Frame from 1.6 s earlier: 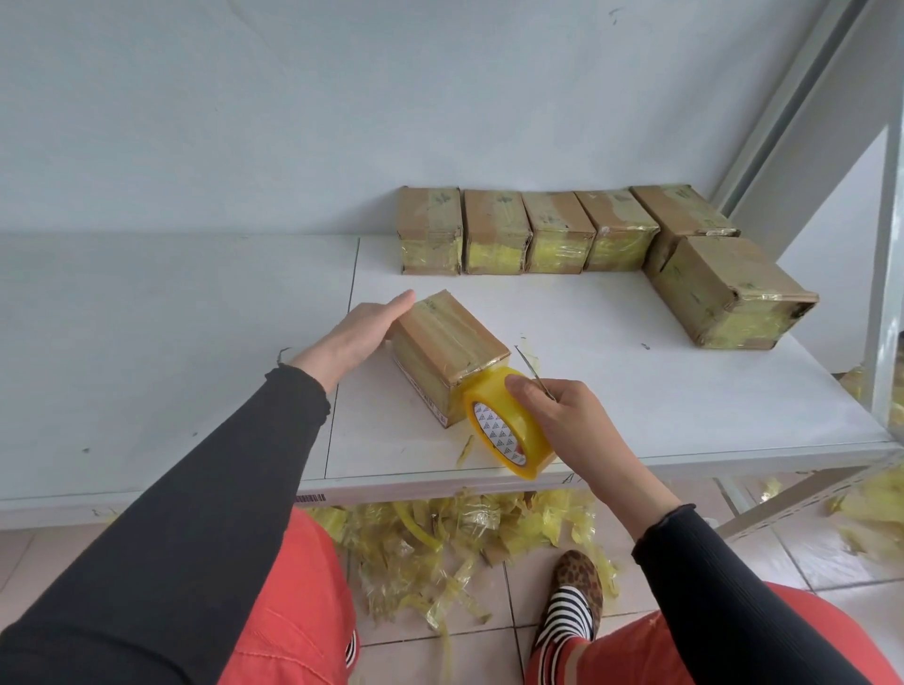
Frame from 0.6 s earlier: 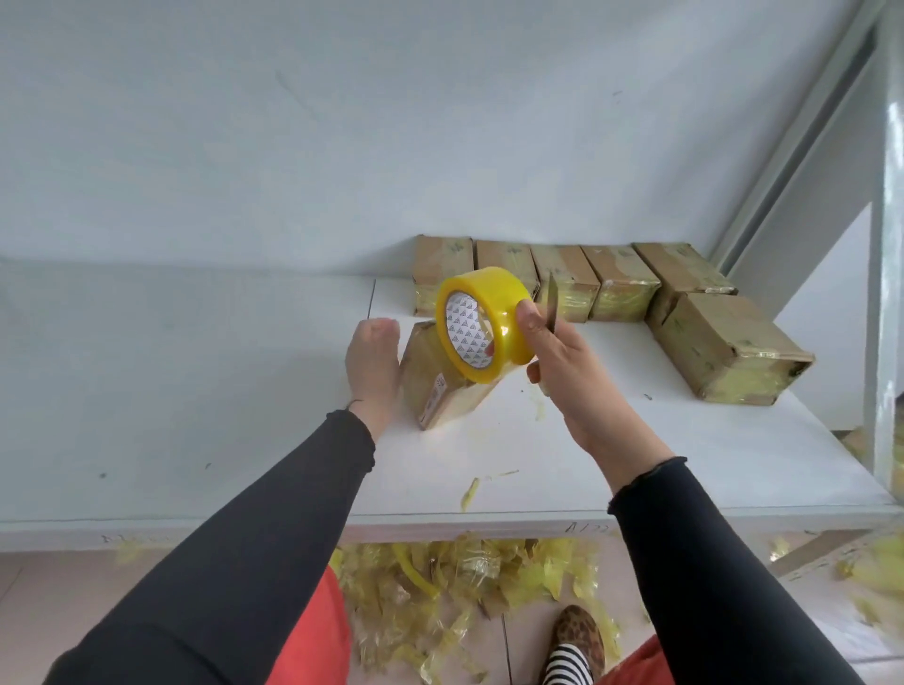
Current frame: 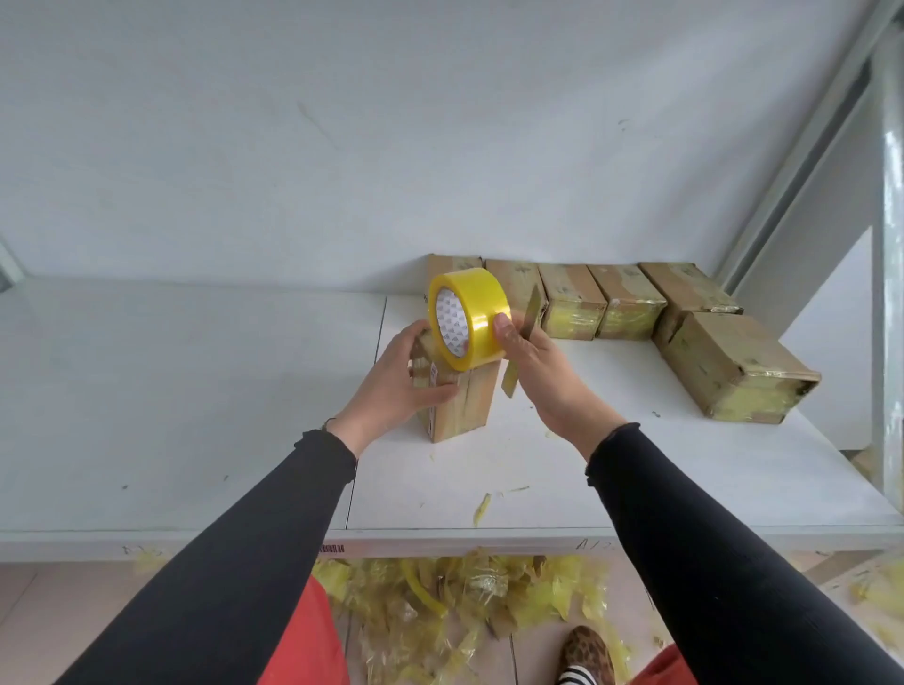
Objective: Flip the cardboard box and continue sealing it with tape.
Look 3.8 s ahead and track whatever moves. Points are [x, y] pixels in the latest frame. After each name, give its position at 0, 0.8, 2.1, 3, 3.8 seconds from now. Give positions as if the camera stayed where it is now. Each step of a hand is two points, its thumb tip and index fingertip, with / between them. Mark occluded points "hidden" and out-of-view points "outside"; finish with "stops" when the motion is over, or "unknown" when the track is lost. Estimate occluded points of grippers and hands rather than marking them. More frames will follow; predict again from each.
yellow packing tape roll: [468, 319] [507, 390] [519, 459] [530, 453] [482, 330]
metal cutter blade: [521, 342] [579, 412] [558, 438] [579, 446] [537, 363]
left hand: [461, 391]/[436, 327] [444, 352]/[442, 360] [454, 331]/[452, 359] [475, 408]/[451, 345] [435, 330]/[452, 344]
right hand: [499, 316]/[475, 329] [551, 377]/[534, 406] [532, 413]/[540, 450] [550, 412]/[529, 438] [515, 335]/[503, 357]

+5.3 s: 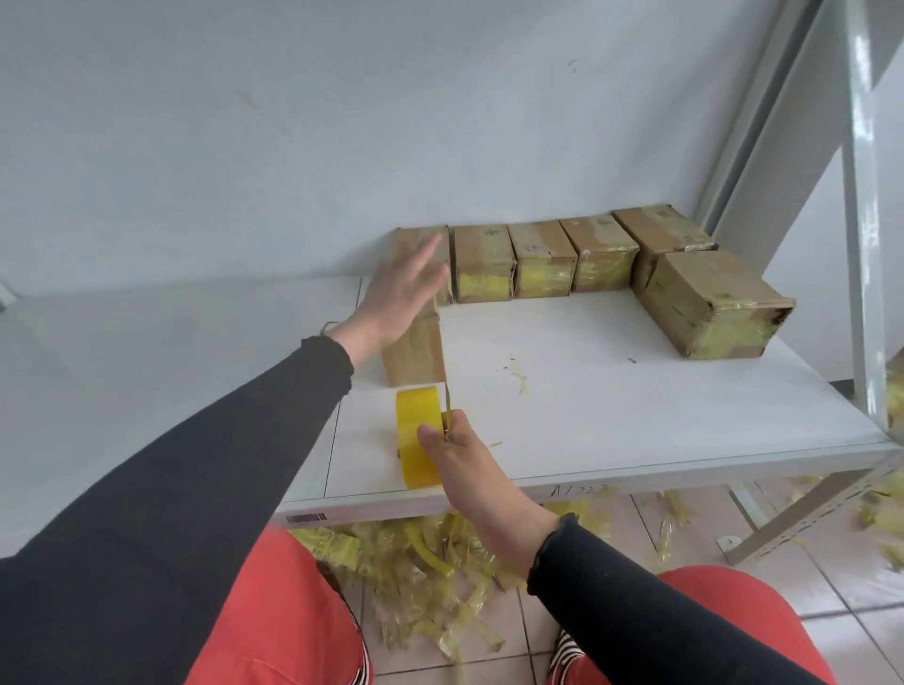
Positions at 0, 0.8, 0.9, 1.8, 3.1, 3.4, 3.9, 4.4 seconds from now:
yellow packing tape roll: [420, 436] [430, 435] [429, 435] [410, 432] [443, 461] [448, 465] [454, 456] [462, 421]
metal cutter blade: [448, 414] hidden hidden [478, 326] [541, 330] [550, 337] [544, 340] [533, 356]
left hand: [453, 262]/[437, 235] [424, 381]/[420, 390] [424, 381]/[421, 388] [422, 374]/[411, 380] [474, 409]/[473, 409] [482, 412]/[480, 411] [480, 405]/[481, 405] [478, 383]/[478, 374]
right hand: [428, 422]/[435, 442] [458, 348]/[470, 364] [454, 351]/[468, 367] [460, 322]/[461, 311] [536, 299]/[521, 291] [548, 301]/[531, 302] [535, 303]/[523, 313] [525, 314]/[505, 335]

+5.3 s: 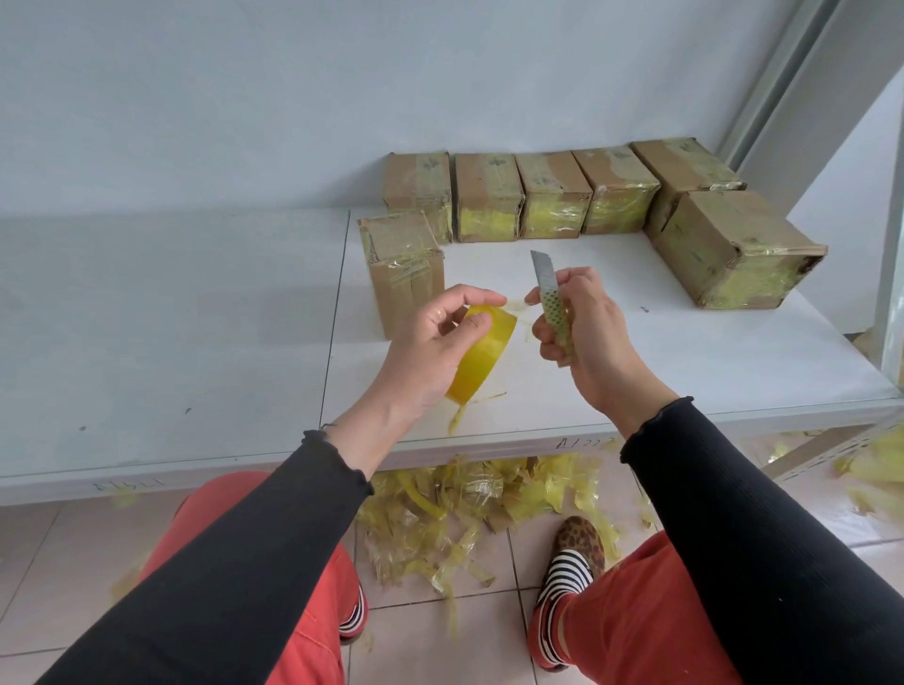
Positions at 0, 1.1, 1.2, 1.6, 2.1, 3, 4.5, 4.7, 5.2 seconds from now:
small cardboard box: [403, 273] [403, 273] [403, 273] [403, 273] [403, 273] [406, 274] [417, 323] [421, 325] [414, 313]
yellow packing tape roll: [480, 353] [533, 337] [544, 338] [583, 350] stops
metal cutter blade: [552, 305] [556, 307] [583, 302] [597, 305] stops
left hand: [483, 315]/[503, 304] [541, 342]/[521, 320] [579, 373]/[565, 337] [554, 355]/[568, 326] [353, 222]/[352, 207] [408, 282]/[395, 230] [376, 264]/[385, 283] [389, 282]/[397, 289] [371, 301]/[382, 268]
right hand: [562, 295]/[545, 287] [555, 305]/[548, 297] [582, 303]/[586, 299] [642, 305]/[640, 274] [461, 240]/[456, 222] [422, 273]/[427, 224] [468, 278]/[492, 277] [460, 285]/[479, 280] [408, 348]/[422, 322]

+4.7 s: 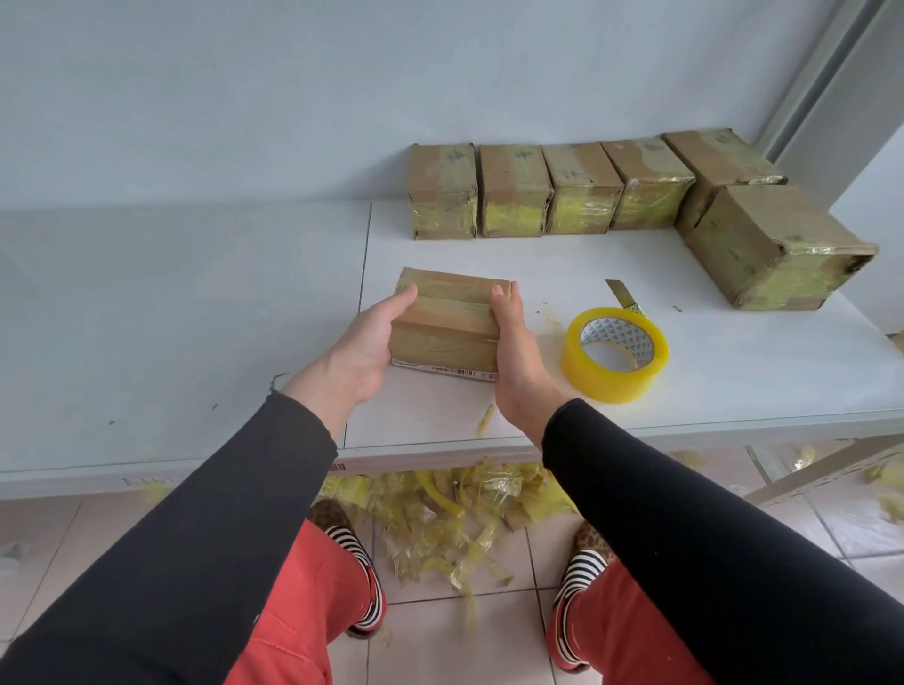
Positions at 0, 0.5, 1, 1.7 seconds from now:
small cardboard box: [449, 323] [443, 311] [449, 319] [730, 211]
left hand: [420, 280]/[423, 285] [399, 298]/[409, 264] [438, 322]/[430, 316] [687, 223]/[672, 231]
right hand: [492, 284]/[508, 278] [439, 348]/[453, 321] [490, 320]/[493, 325] [756, 233]/[747, 231]

